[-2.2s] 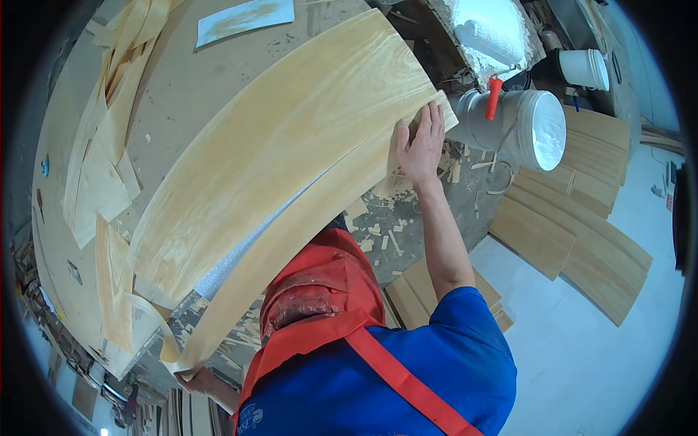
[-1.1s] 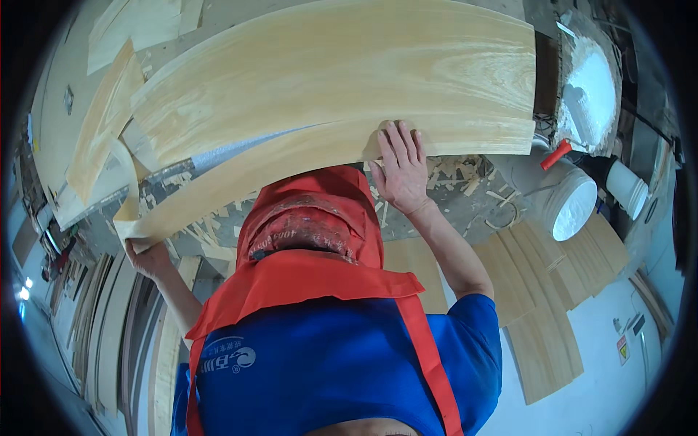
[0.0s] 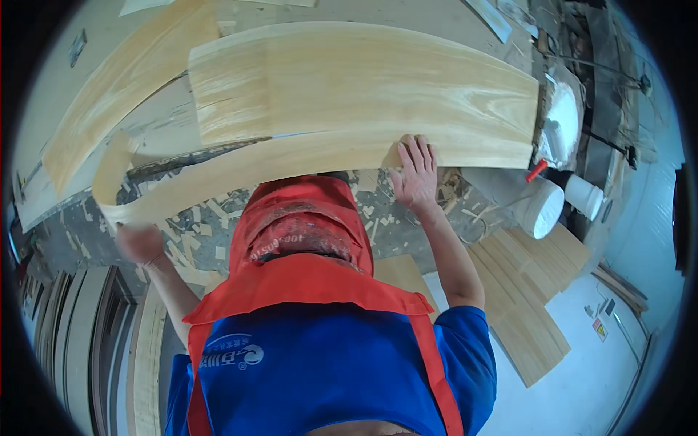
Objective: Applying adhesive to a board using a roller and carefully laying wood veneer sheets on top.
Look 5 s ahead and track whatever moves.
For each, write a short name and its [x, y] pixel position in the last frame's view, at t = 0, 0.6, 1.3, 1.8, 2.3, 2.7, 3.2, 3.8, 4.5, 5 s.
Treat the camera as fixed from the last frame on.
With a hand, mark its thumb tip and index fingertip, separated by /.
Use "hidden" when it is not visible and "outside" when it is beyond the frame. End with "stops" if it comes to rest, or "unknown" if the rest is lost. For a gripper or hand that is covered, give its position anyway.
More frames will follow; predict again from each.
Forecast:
long narrow veneer strip: [311, 154] [291, 156] [287, 152] [283, 151] [331, 145] stops
flat rectangular metal scraper: [487, 17] [487, 17] [487, 17] [487, 17] [487, 17] [487, 17] [487, 17] [487, 17] [528, 34] [432, 132]
left hand: [116, 226]/[118, 208] [127, 211]/[129, 195] [104, 193]/[107, 180] [72, 178]/[68, 178] [320, 118]/[313, 91] [308, 115]/[311, 91] [302, 114]/[303, 91] [275, 141]/[265, 114] [274, 182]/[258, 161] [301, 161]/[302, 128]
right hand: [393, 170]/[401, 143] [313, 184]/[315, 149] [289, 183]/[289, 147] [286, 115]/[294, 84] [361, 100]/[378, 76] [476, 108]/[491, 95] [524, 116]/[537, 109] [407, 63]/[429, 37] [532, 49]/[532, 42] [422, 146]/[436, 127]

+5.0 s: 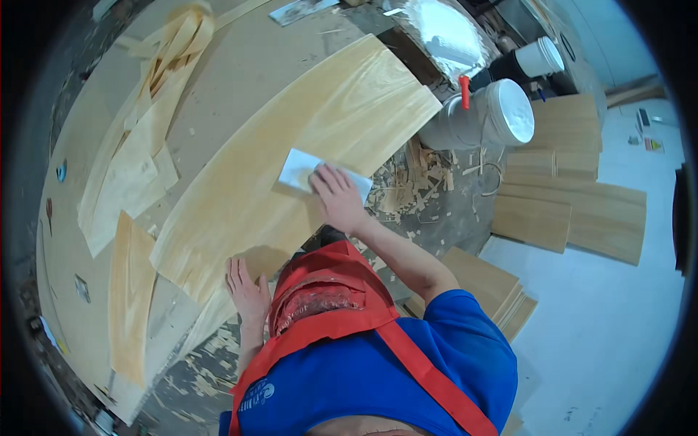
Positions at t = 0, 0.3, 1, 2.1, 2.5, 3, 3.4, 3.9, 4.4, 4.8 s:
wide veneer sheet: [267, 153] [267, 153] [267, 153] [267, 153] [267, 153] [266, 169] [264, 173] [261, 176] [260, 172] [255, 175]
flat rectangular metal scraper: [324, 178] [417, 103] [327, 181] [241, 271] [232, 151] stops
left hand: [261, 277]/[241, 259] [257, 280]/[236, 260] [253, 278]/[233, 262] [192, 309]/[185, 308] [195, 289]/[196, 289] [217, 289]/[200, 277] [219, 289]/[211, 283] [206, 283]/[201, 280] [201, 272]/[197, 268] [237, 254]/[234, 247]
right hand: [328, 194]/[321, 173] [401, 115]/[408, 98] [339, 188]/[330, 168] [253, 288]/[231, 281] [226, 197]/[210, 177] [260, 248]/[245, 232] [267, 247]/[252, 231] [273, 253]/[260, 237] [257, 241]/[251, 235] [255, 241]/[249, 233]

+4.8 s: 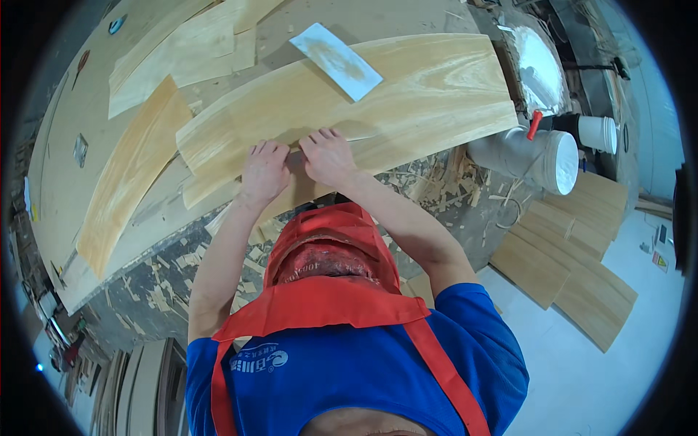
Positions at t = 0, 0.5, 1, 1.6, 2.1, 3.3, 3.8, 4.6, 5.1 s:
wide veneer sheet: [316, 104] [319, 102] [334, 89] [348, 77] [316, 100] [346, 84] [330, 89] [320, 105] [333, 100]
flat rectangular metal scraper: [336, 61] [336, 61] [336, 61] [336, 61] [343, 61] [492, 103] [471, 108] [322, 166] [285, 179]
left hand: [285, 161]/[285, 152] [277, 146]/[275, 145] [266, 141]/[266, 142] [261, 136]/[261, 138] [267, 140]/[266, 141] [264, 151]/[264, 150] [266, 162]/[267, 153] [228, 196]/[234, 181] [224, 211]/[222, 197]
right hand: [309, 156]/[307, 147] [350, 138]/[348, 128] [396, 123]/[395, 116] [391, 108]/[388, 108] [379, 88]/[381, 83] [481, 113]/[486, 99] [460, 120]/[466, 102] [326, 179]/[322, 155] [296, 194]/[284, 170]

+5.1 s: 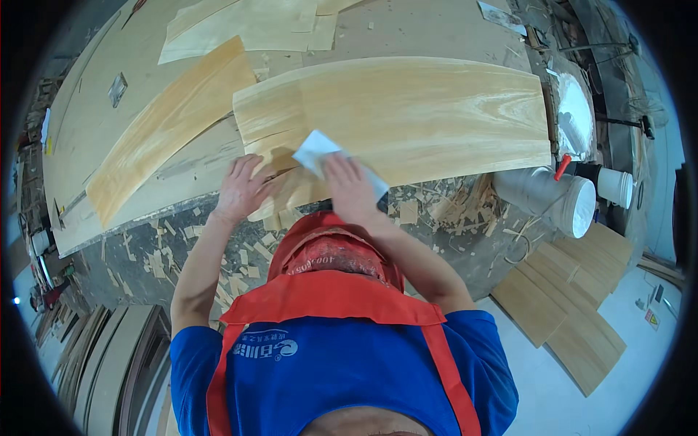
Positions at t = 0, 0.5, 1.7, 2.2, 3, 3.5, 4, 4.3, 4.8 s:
long narrow veneer strip: [322, 185] [322, 185] [304, 187] [355, 197] stops
flat rectangular metal scraper: [340, 166] [397, 156] [326, 179] [425, 172] [510, 163] [473, 108] [499, 87] [355, 86] [322, 70]
left hand: [267, 183]/[271, 168] [259, 213]/[276, 223] [131, 211]/[139, 200] [180, 250]/[178, 256] [278, 248]/[269, 243] [308, 240]/[301, 245] [314, 289]/[313, 294] [311, 275]/[314, 279] [314, 241]/[313, 245]
right hand: [345, 184]/[339, 157] [383, 173]/[386, 147] [324, 199]/[317, 179] [394, 181]/[395, 159] [499, 166]/[509, 154] [479, 120]/[488, 101] [485, 89]/[493, 76] [344, 100]/[345, 76] [328, 87]/[311, 66]

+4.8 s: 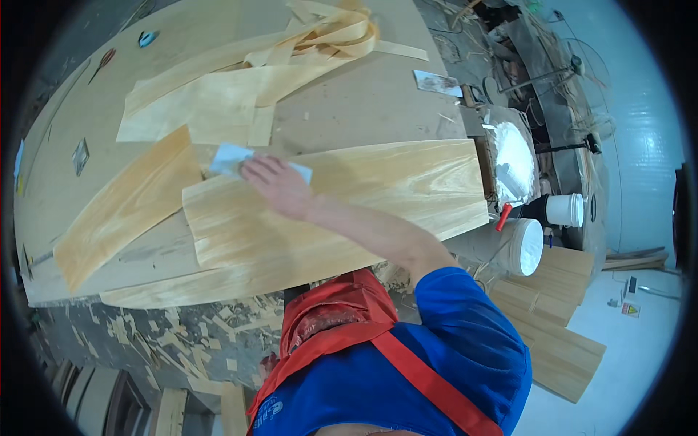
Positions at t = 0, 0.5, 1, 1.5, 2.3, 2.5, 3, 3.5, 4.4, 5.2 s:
flat rectangular metal scraper: [261, 167] [365, 109] stops
slim utility knife: [493, 119] [493, 119] [478, 109] [471, 104] [502, 125] [491, 132] [450, 156] [377, 201] [255, 176] [257, 177]
left hand: [268, 320]/[267, 322] [312, 283]/[305, 288] [339, 276]/[329, 284] [343, 274]/[334, 283] [296, 348]/[299, 358] [209, 336]/[216, 344] [182, 263]/[189, 274] [198, 192]/[194, 188] [186, 226]/[186, 227] [193, 220]/[191, 220]
right hand: [265, 188]/[249, 168] [404, 115]/[404, 107] [482, 101]/[480, 107] [477, 101]/[475, 103] [501, 123]/[500, 127] [525, 149]/[520, 149] [454, 292]/[453, 296] [377, 215]/[376, 209] [259, 186]/[259, 173] [260, 187]/[258, 175]

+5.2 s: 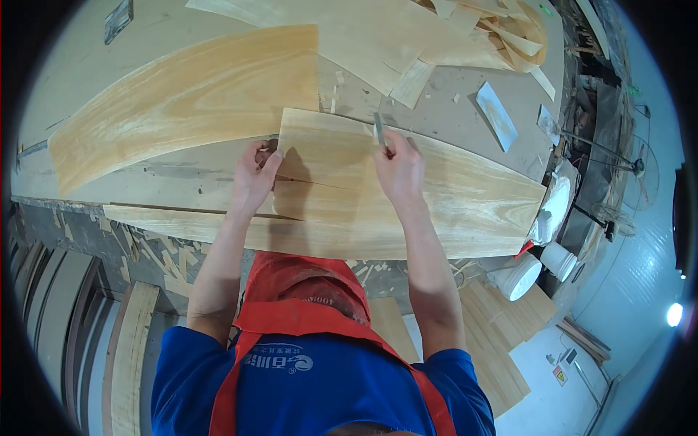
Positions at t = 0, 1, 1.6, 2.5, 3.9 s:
slim utility knife: [380, 132] [376, 159] [372, 169] [371, 189] [354, 217]
small rectangular veneer offcut: hidden [323, 145] [320, 142] [324, 141] [237, 212]
left hand: [279, 151]/[270, 145] [283, 157]/[275, 141] [282, 152]/[276, 136] [283, 152]/[278, 138] [190, 221]/[192, 207]
right hand: [383, 148]/[385, 133] [376, 173]/[379, 160] [375, 186]/[378, 172] [371, 202]/[374, 188] [359, 233]/[361, 221]

